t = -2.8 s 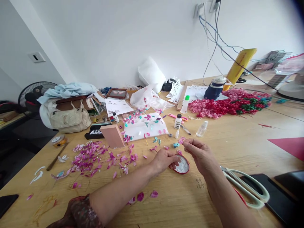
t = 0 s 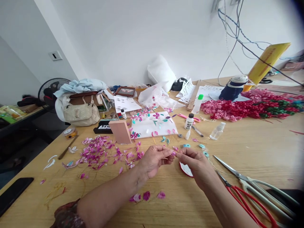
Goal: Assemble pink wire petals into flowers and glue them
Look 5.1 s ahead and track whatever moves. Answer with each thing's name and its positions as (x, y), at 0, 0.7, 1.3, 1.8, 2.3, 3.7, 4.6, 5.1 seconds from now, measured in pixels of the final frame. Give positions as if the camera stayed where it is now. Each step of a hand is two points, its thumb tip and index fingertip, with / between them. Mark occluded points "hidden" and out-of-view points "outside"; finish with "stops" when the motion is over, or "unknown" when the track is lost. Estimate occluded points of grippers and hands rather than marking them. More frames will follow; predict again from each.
pink petal on wire stem: (173, 153) (171, 155) (169, 155) (167, 154) (166, 153) (167, 155) (169, 157) (172, 160)
left hand: (174, 151)/(174, 156) (170, 153)/(171, 157) (169, 154)/(170, 157) (167, 151)/(167, 156) (166, 150)/(166, 155) (168, 152)/(167, 156) (169, 154)/(169, 158) (173, 158)/(172, 161)
right hand: (175, 152)/(180, 159) (173, 155)/(175, 162) (172, 157)/(174, 163) (176, 159)/(175, 160) (204, 166)/(192, 165) (197, 164)/(196, 169) (176, 155)/(176, 156) (178, 156)/(178, 162)

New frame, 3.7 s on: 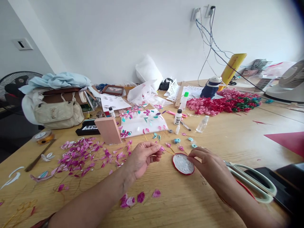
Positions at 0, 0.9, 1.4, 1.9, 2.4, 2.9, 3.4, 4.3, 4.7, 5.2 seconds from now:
pink petal on wire stem: (161, 149) (164, 152) (166, 154) stops
left hand: (162, 147)/(161, 151) (164, 148)/(164, 153) (167, 151)/(166, 156) (168, 153)/(167, 158) (167, 151)/(167, 157) (166, 149)/(169, 155) (164, 154)/(171, 155) (163, 150)/(168, 152) (165, 152)/(167, 155) (166, 155)/(168, 156)
right hand: (189, 156)/(187, 161) (170, 148)/(169, 150) (172, 149)/(172, 156) (168, 155)/(172, 163) (168, 154)/(172, 161) (168, 153)/(174, 161) (168, 154)/(174, 161) (168, 152)/(174, 160) (167, 154)/(173, 161) (167, 154)/(172, 162)

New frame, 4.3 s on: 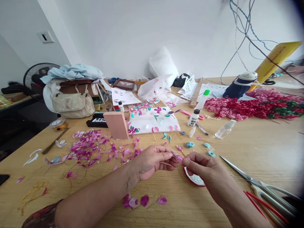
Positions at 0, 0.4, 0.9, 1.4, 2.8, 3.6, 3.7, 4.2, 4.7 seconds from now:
left hand: (175, 155)/(180, 158) (177, 158)/(179, 161) (178, 162)/(179, 162) (180, 162)/(179, 162) (179, 160)/(176, 164) (178, 158)/(178, 162) (178, 157)/(178, 163) (178, 162)/(180, 161) (176, 158)/(178, 153)

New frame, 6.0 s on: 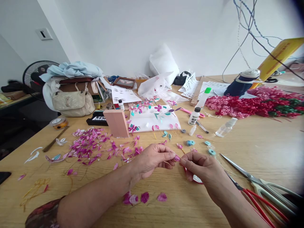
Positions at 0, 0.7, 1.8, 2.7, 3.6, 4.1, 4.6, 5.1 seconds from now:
pink petal on wire stem: (177, 158) (178, 159) (172, 156) (161, 145) stops
red-rimmed glue dish: (197, 178) (197, 178) (197, 178) (197, 178) (197, 178) (193, 170) (235, 149) (236, 150)
left hand: (179, 155)/(179, 160) (179, 155)/(178, 159) (174, 153)/(175, 158) (160, 131)/(161, 134) (158, 132)/(161, 136) (164, 139)/(166, 142) (163, 138)/(166, 140) (158, 129)/(170, 139)
right hand: (178, 158)/(182, 166) (178, 158)/(182, 166) (184, 163)/(184, 170) (180, 146)/(182, 154) (184, 147)/(183, 149) (193, 177)/(191, 156) (226, 147)/(235, 139) (228, 147)/(233, 143)

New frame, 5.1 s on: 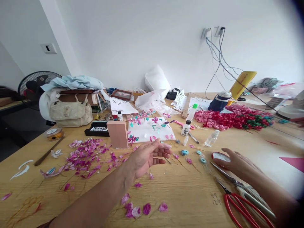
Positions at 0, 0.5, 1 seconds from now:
red-rimmed glue dish: (221, 158) (224, 166) (224, 166)
left hand: (159, 139)/(170, 148) (155, 157)/(147, 159) (141, 175)/(124, 190)
right hand: (215, 155)/(219, 151) (171, 158)/(176, 169) (166, 178)/(174, 190)

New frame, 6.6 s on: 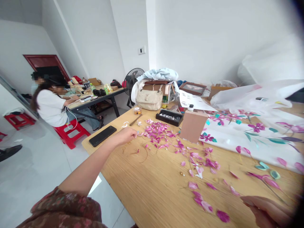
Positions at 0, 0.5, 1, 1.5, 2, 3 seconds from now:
pale pink wire petal: (139, 134) (182, 144) (207, 149) (225, 200) (257, 187) (234, 191)
left hand: (133, 138)/(135, 141) (191, 152)/(187, 150) (213, 156)/(211, 156) (199, 139)/(188, 146) (206, 147)/(194, 153) (198, 156)/(197, 160)

